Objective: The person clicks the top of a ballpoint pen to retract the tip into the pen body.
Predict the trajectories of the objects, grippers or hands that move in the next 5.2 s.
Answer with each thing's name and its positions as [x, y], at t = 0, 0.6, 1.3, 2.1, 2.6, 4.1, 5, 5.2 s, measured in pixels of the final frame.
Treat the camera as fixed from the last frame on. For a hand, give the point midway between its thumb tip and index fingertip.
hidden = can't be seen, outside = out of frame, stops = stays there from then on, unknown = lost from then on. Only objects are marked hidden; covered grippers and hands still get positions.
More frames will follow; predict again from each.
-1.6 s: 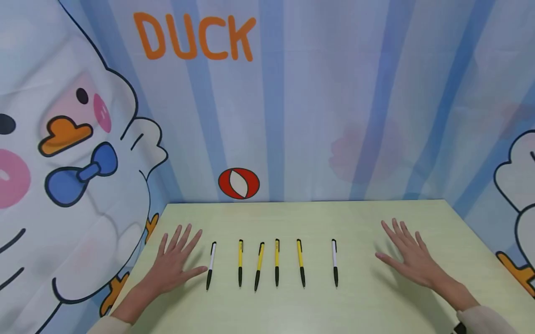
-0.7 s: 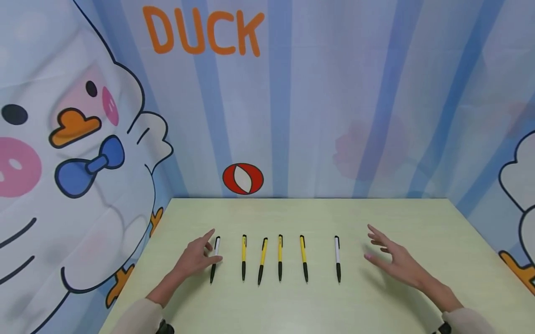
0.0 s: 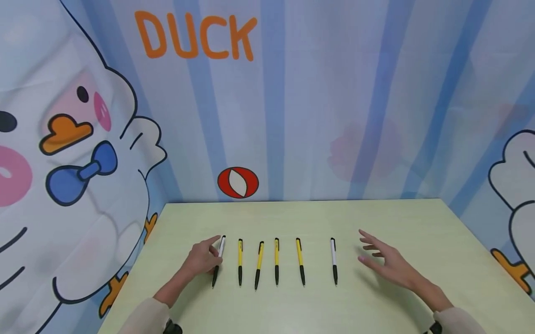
white ballpoint pen with black grip: [219, 261] [243, 252] [288, 258] [295, 257] [294, 256] [212, 261] stops
left hand: [223, 242] [245, 234] [287, 237] [293, 237] [293, 235] [219, 245] stops
right hand: [351, 237] [339, 234] [296, 235] [291, 240] [291, 238] [343, 234] [346, 238] [346, 238]

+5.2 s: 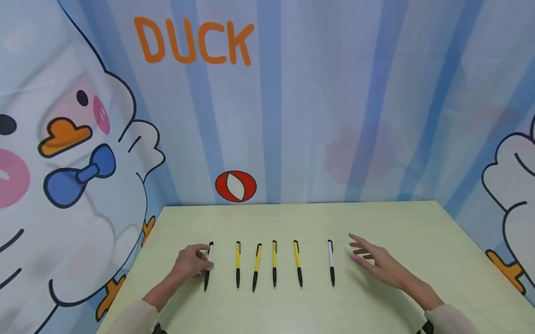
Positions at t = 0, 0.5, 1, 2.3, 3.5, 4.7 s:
yellow ballpoint pen with black grip: [238, 265] [238, 265] [238, 265] [266, 256] [290, 258] [288, 257]
left hand: [215, 250] [236, 246] [242, 249] [267, 237] [289, 238] [287, 237]
right hand: [343, 239] [341, 240] [343, 240] [323, 232] [289, 243] [287, 241]

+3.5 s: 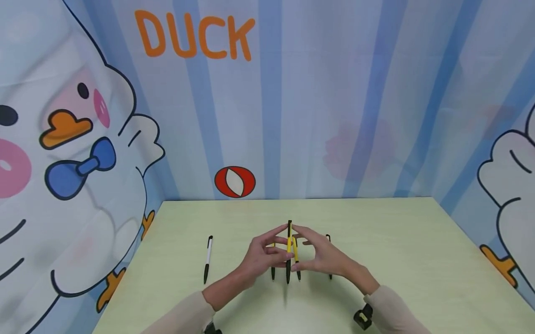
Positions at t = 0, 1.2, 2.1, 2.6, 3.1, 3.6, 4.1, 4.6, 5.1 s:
yellow ballpoint pen with black grip: [288, 252] [286, 251] [250, 252] [239, 254] [236, 257] [233, 260] stops
left hand: [287, 232] [286, 232] [253, 234] [242, 238] [239, 242] [236, 244] [237, 244] [249, 236] [261, 245]
right hand: [288, 238] [285, 236] [305, 234] [320, 235] [330, 234] stops

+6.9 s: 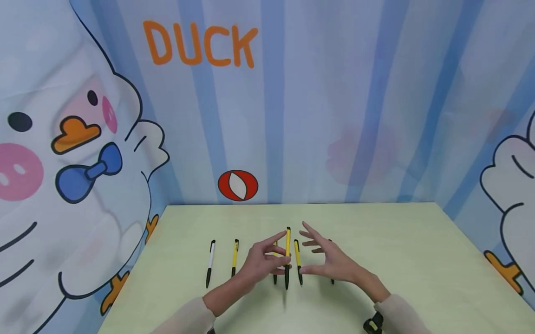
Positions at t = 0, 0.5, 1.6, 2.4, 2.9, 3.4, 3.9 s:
yellow ballpoint pen with black grip: [288, 258] [291, 261] [291, 259] [261, 257] [259, 258] [255, 263] [255, 263]
left hand: [287, 238] [290, 241] [289, 241] [264, 240] [261, 242] [259, 248] [266, 244]
right hand: [298, 238] [290, 243] [298, 239] [324, 240] [326, 247] [330, 249] [341, 249]

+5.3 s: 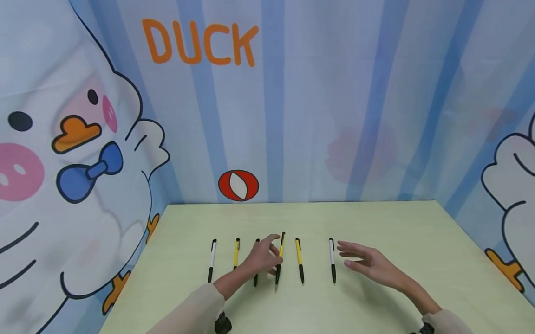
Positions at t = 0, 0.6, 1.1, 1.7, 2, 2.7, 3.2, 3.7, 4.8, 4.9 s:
yellow ballpoint pen with black grip: [280, 259] [282, 260] [292, 264] [295, 266] [293, 264] [284, 263] [281, 265] [278, 258] stops
left hand: [280, 243] [283, 244] [291, 243] [293, 245] [292, 244] [284, 246] [281, 247] [279, 242] [284, 239] [288, 241]
right hand: [334, 245] [320, 242] [304, 240] [293, 246] [289, 246] [308, 238] [320, 240] [329, 243] stops

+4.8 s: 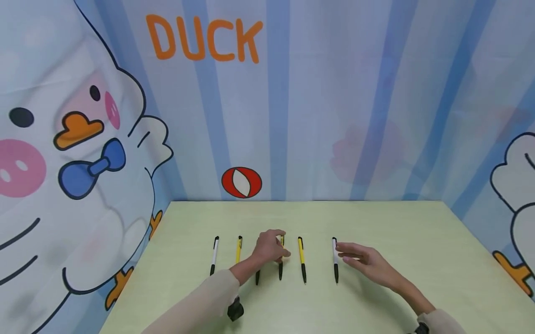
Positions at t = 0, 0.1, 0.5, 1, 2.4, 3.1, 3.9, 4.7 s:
yellow ballpoint pen with black grip: [303, 260] [303, 260] [304, 260] [308, 262] [299, 265] [299, 269] [289, 254] [308, 249]
left hand: [286, 238] [291, 240] [304, 244] [306, 244] [297, 244] [298, 249] [288, 237] [307, 234]
right hand: [333, 245] [334, 246] [335, 244] [337, 243] [303, 245] [297, 250] [330, 241] [344, 243]

